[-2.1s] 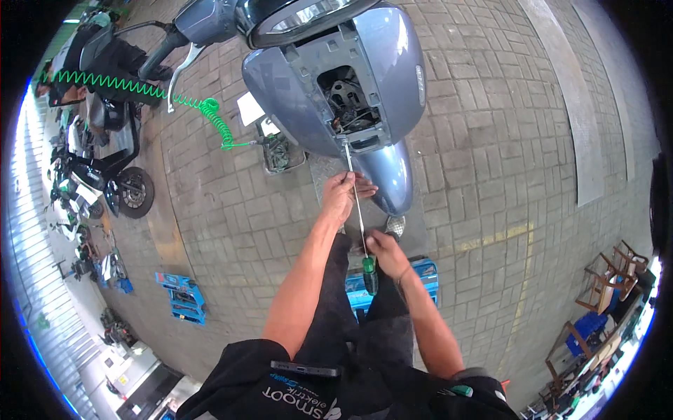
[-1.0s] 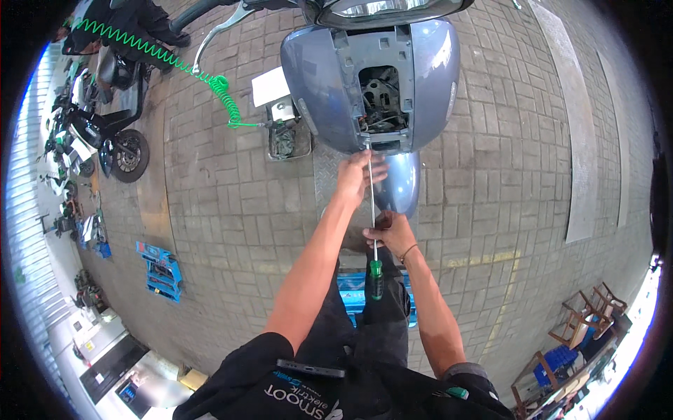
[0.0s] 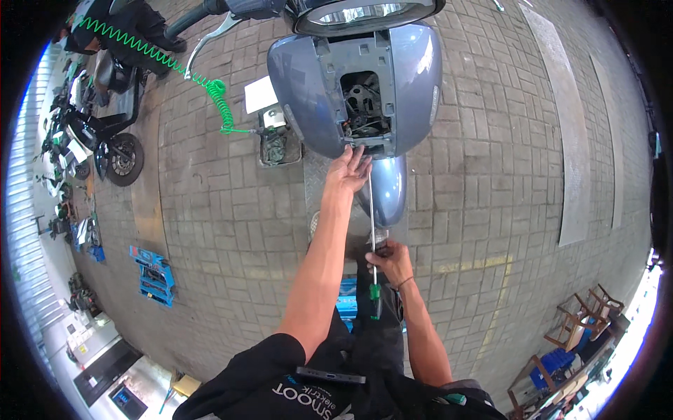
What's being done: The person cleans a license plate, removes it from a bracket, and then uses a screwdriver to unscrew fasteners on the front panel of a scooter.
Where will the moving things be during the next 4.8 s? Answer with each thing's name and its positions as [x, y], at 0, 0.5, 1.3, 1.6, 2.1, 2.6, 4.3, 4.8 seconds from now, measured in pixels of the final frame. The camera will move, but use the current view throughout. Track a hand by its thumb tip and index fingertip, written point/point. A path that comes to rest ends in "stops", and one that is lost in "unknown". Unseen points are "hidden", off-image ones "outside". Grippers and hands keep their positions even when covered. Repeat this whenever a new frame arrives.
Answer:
long green-handled screwdriver: [373, 241] [394, 285] [395, 284] [395, 285] [394, 278] [421, 293] [395, 218] [394, 213]
small silver screw: [350, 146] [351, 145] [348, 144] [348, 146] [346, 166] hidden hidden hidden
left hand: [349, 145]/[354, 145] [345, 148]/[352, 151] [351, 143]/[354, 152] [350, 142]/[351, 152] [343, 166]/[350, 174] [290, 187]/[292, 193] [385, 146]/[390, 149] [393, 169]/[394, 174]
right hand: [368, 256]/[375, 252] [384, 302]/[387, 299] [386, 300]/[390, 296] [387, 300]/[391, 296] [386, 296]/[389, 291] [415, 295]/[417, 292] [393, 267]/[396, 256] [393, 263]/[403, 256]

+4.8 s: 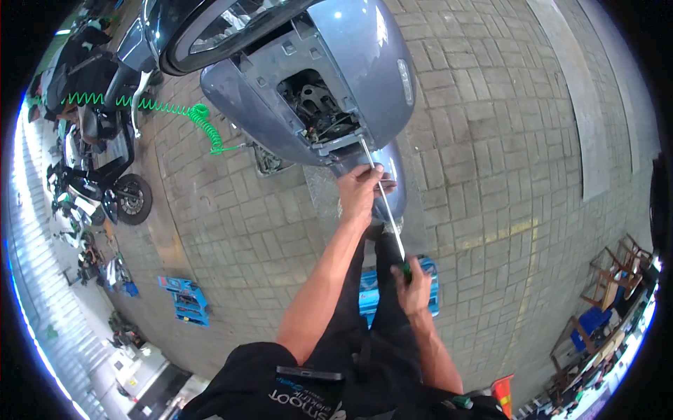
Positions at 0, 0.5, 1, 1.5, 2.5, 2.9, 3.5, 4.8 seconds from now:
long green-handled screwdriver: [390, 215] [397, 217] [398, 221] [404, 222] [403, 221] [394, 224] [399, 219] [400, 222]
left hand: [378, 167]/[382, 172] [382, 172]/[385, 175] [386, 177]/[388, 178] [388, 177]/[393, 176] [385, 175]/[388, 180] [382, 174]/[385, 178] [384, 170]/[386, 176] [369, 139]/[359, 142]
right hand: [398, 268]/[409, 258] [407, 277]/[426, 267] [402, 247]/[404, 246] [437, 284]/[423, 290] [426, 282]/[426, 270] [410, 288]/[417, 278] [405, 241]/[407, 240] [398, 237]/[402, 228]

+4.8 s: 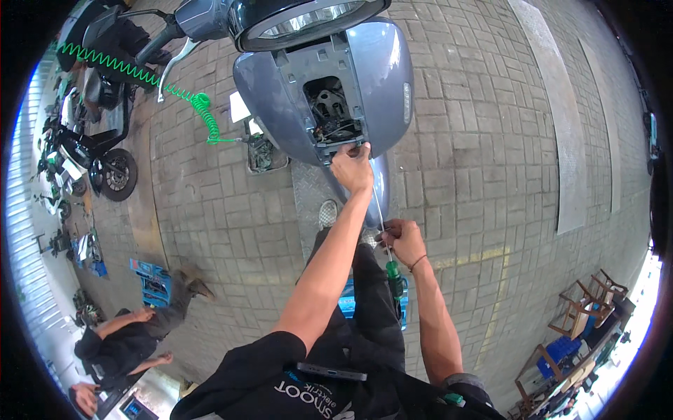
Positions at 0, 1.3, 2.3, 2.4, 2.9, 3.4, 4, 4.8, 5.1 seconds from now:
long green-handled screwdriver: [383, 225] [384, 230] [380, 230] [381, 230] [392, 240] [419, 264] [416, 268] [421, 272] [422, 274]
right hand: [379, 237]/[383, 230] [382, 239]/[383, 224] [375, 230]/[375, 224] [377, 230]/[376, 225] [390, 244]/[388, 239] [416, 269]/[413, 267] [413, 274]/[411, 272] [418, 276]/[415, 275] [419, 279]/[416, 278]

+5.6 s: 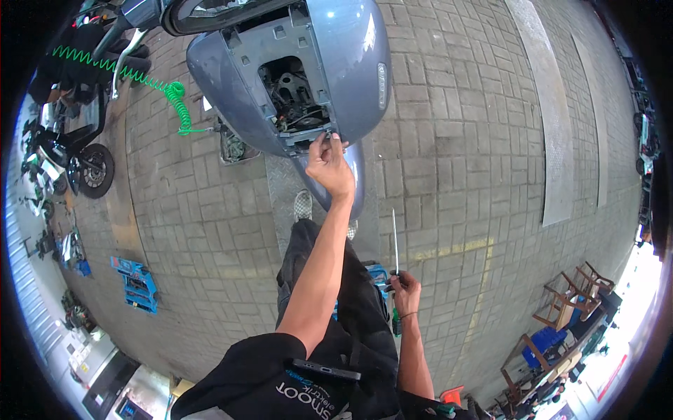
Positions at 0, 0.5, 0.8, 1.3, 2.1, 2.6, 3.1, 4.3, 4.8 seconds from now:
long green-handled screwdriver: [397, 271] [398, 270] [394, 250] [362, 239] [336, 396] [238, 319] [246, 196] [386, 249] [466, 234]
small silver screw: [329, 134] [330, 135] [325, 189] [301, 255] [245, 371] [214, 273] [237, 169] hidden hidden
left hand: [335, 136]/[328, 132] [332, 138]/[331, 136] [323, 191]/[325, 187] [294, 261]/[300, 253] [221, 385]/[222, 365] [211, 274]/[210, 252] [187, 276]/[190, 278] [384, 250]/[389, 254] [400, 150]/[403, 156]
right hand: [393, 276]/[392, 275] [394, 276]/[392, 274] [381, 259]/[379, 255] [306, 263]/[308, 253] [257, 374]/[245, 358] [207, 278]/[210, 270] [236, 168]/[240, 166] [377, 302]/[394, 277] [494, 288]/[497, 267]

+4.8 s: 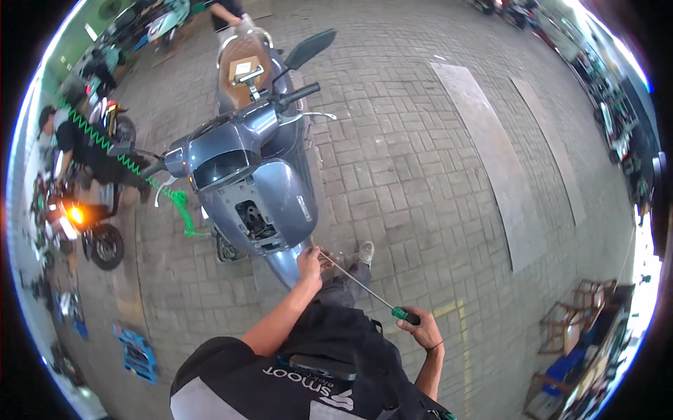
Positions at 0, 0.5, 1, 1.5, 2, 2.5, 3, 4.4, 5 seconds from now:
long green-handled screwdriver: [368, 290] [421, 152] [377, 102] [321, 101] [298, 144] [305, 159] [326, 157] [334, 159] [307, 131]
left hand: [318, 245]/[322, 249] [359, 135]/[357, 135] [318, 98]/[316, 111] [315, 102]/[320, 107] [341, 109]/[324, 120] [313, 168]/[309, 163] [315, 201]/[306, 203] [313, 205]/[306, 207] [313, 209]/[308, 208]
right hand: [396, 323]/[402, 309] [450, 165]/[450, 159] [390, 96]/[383, 94] [324, 98]/[321, 95] [293, 143]/[291, 141] [300, 158]/[297, 153] [332, 151]/[329, 148] [343, 154]/[339, 152] [316, 109]/[316, 110]

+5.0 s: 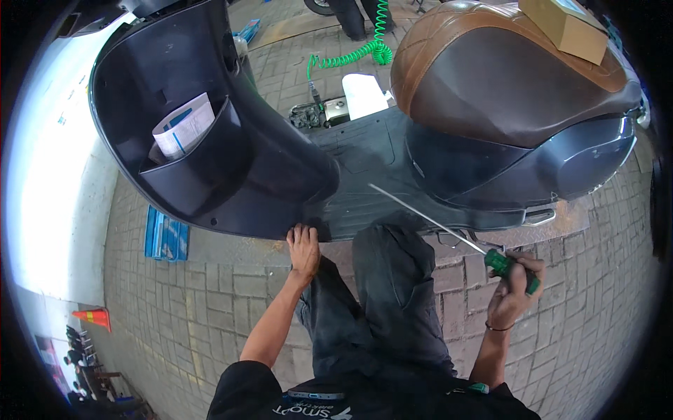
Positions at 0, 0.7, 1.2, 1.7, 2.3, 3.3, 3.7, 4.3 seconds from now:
long green-handled screwdriver: [457, 235] [478, 232] [565, 40] [440, 15] [388, 201] [394, 215] [341, 205] [257, 224]
left hand: [312, 240]/[313, 230] [313, 246]/[316, 233] [352, 164]/[359, 152] [320, 115]/[315, 105] [280, 196]/[309, 172] [327, 233]/[334, 230] [320, 229]/[325, 226] [289, 229]/[284, 216]
right hand: [519, 263]/[518, 261] [552, 268]/[550, 258] [592, 96]/[611, 88] [465, 42]/[482, 25] [500, 208]/[489, 203] [421, 212]/[436, 185] [323, 202]/[324, 172] [252, 204]/[239, 176]

